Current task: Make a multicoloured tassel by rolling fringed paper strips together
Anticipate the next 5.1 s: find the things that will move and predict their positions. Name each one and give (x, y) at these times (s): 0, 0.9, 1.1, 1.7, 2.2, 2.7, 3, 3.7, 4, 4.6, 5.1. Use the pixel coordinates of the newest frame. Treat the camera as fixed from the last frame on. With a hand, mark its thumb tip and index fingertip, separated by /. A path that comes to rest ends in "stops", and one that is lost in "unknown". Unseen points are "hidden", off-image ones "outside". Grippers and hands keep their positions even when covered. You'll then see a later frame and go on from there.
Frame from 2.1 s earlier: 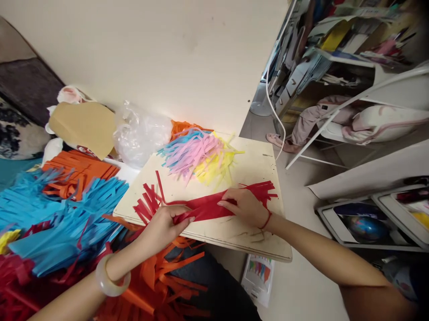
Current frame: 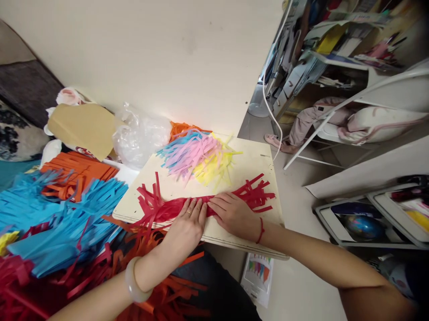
left hand: (196, 220)/(206, 205) (193, 219)/(203, 208) (190, 216)/(196, 211) (186, 203)/(183, 209) (189, 207)/(196, 203) (196, 207)/(195, 209) (198, 204)/(198, 205) (185, 202)/(184, 205) (185, 200)/(181, 205) (194, 207)/(198, 207) (200, 201)/(200, 203)
right hand: (213, 216)/(207, 206) (213, 211)/(209, 211) (217, 207)/(218, 210) (216, 195)/(222, 201) (213, 192)/(216, 194) (218, 210)/(214, 202) (202, 203)/(204, 203) (221, 195)/(226, 199) (220, 194)/(226, 199) (230, 200)/(218, 197) (205, 198)/(208, 201)

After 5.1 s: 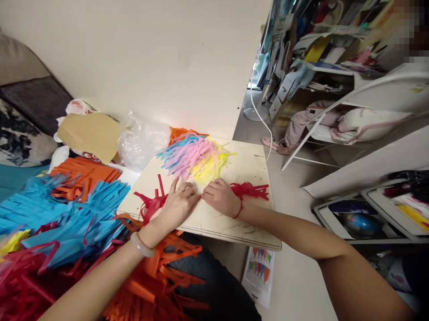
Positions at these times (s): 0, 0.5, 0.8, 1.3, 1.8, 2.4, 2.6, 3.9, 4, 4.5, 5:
red fringed paper sheet: (200, 196) (205, 203) (204, 204) (201, 204) (207, 197) (195, 214) (196, 213) (156, 219) (156, 219) (165, 224) (174, 223)
left hand: (198, 197)/(197, 200) (190, 202)/(188, 205) (188, 200)/(186, 204) (188, 202)/(195, 202) (202, 199)/(200, 202) (181, 186)/(186, 179) (176, 186)/(178, 178) (127, 178)/(139, 176) (130, 174)/(140, 167) (167, 191)/(172, 188) (176, 204)/(185, 200)
right hand: (202, 195)/(205, 198) (217, 197)/(221, 201) (218, 197)/(222, 200) (213, 200)/(204, 200) (213, 195)/(215, 198) (181, 208)/(180, 214) (174, 205)/(172, 208) (137, 126)/(152, 144) (135, 127)/(147, 139) (170, 190)/(165, 192) (179, 202)/(184, 198)

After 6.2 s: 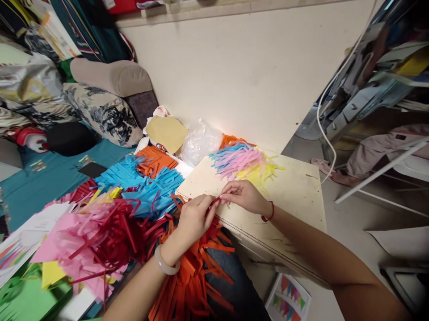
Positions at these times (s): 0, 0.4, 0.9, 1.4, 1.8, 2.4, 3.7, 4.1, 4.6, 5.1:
red fringed paper sheet: (212, 214) (232, 151) (232, 159) (224, 164) stops
red fringed paper sheet: hidden (123, 221) (122, 226) (129, 232) (134, 233) (127, 226) (112, 223) (101, 204) (137, 124) (222, 148)
left hand: (217, 203)/(219, 203) (136, 223)/(122, 233) (121, 239)/(119, 243) (122, 225)/(118, 232) (139, 247)/(134, 238) (132, 241)/(133, 240) (129, 234)/(108, 233) (124, 233)/(121, 215) (122, 226)/(123, 221) (209, 153)/(213, 144)
right hand: (217, 198)/(221, 198) (262, 142)/(265, 135) (250, 159)/(248, 146) (213, 184)/(208, 181) (147, 227)/(151, 227) (145, 224)/(153, 222) (99, 196)/(90, 199) (79, 172)/(76, 174) (144, 87)/(139, 89) (228, 149)/(228, 117)

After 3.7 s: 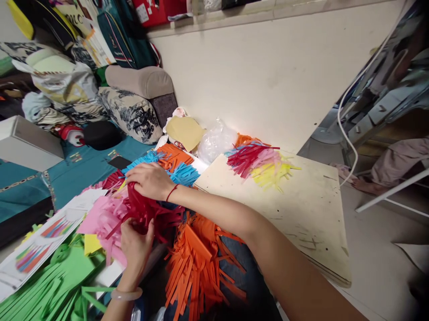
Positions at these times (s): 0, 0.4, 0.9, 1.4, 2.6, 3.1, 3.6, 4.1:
red fringed paper sheet: (141, 207) (135, 188) (170, 121) (242, 145) (260, 209) (257, 203) (249, 204) (256, 205)
left hand: (153, 218)/(136, 216) (149, 217)/(147, 201) (151, 209)/(152, 205) (231, 147)/(234, 140) (250, 220)/(260, 212) (245, 211)/(245, 218) (237, 199)/(238, 194) (252, 215)/(259, 207)
right hand: (134, 181)/(126, 184) (122, 159)/(119, 161) (181, 90)/(174, 91) (247, 146)/(250, 116) (324, 220)/(311, 202) (270, 210)/(268, 213) (263, 199)/(267, 204) (263, 200)/(267, 204)

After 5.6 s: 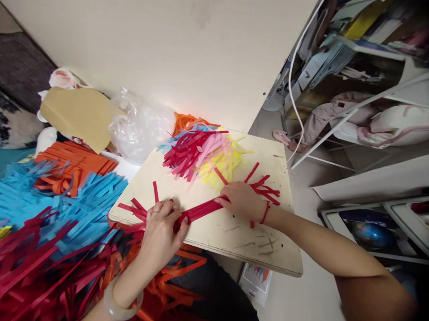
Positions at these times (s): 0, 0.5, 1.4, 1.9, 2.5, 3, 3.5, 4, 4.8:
red fringed paper sheet: (202, 210) (208, 206) (203, 207) (203, 207) (200, 210) (206, 208) (205, 207) (205, 207) (211, 206)
left hand: (186, 217)/(184, 220) (189, 222)/(203, 214) (198, 214)/(199, 210) (193, 215)/(197, 209) (183, 221)/(187, 225) (194, 213)/(199, 212) (187, 209)/(186, 212) (187, 207)/(185, 212) (190, 214)/(195, 214)
right hand: (213, 199)/(226, 202) (213, 197)/(223, 196) (206, 208)/(210, 209) (214, 207)/(214, 207) (215, 208)/(215, 210) (219, 211)/(217, 211) (224, 202)/(227, 206) (223, 201)/(229, 206) (232, 215)/(223, 200)

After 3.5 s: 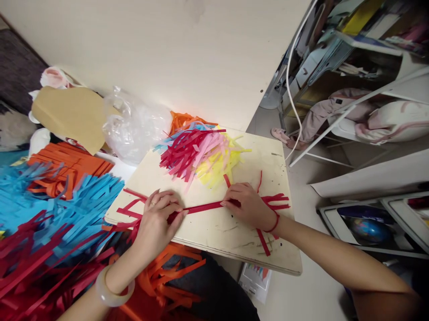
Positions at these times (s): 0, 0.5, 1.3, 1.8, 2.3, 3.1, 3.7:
left hand: (185, 209)/(184, 212) (185, 207)/(183, 213) (188, 215)/(193, 215) (192, 209)/(196, 209) (187, 214)/(187, 215) (182, 214)/(194, 213) (201, 212)/(206, 209)
right hand: (223, 201)/(225, 205) (221, 200)/(228, 205) (231, 214)/(222, 200) (205, 206)/(207, 208) (222, 207)/(225, 212) (219, 214)/(206, 211) (210, 212)/(214, 209)

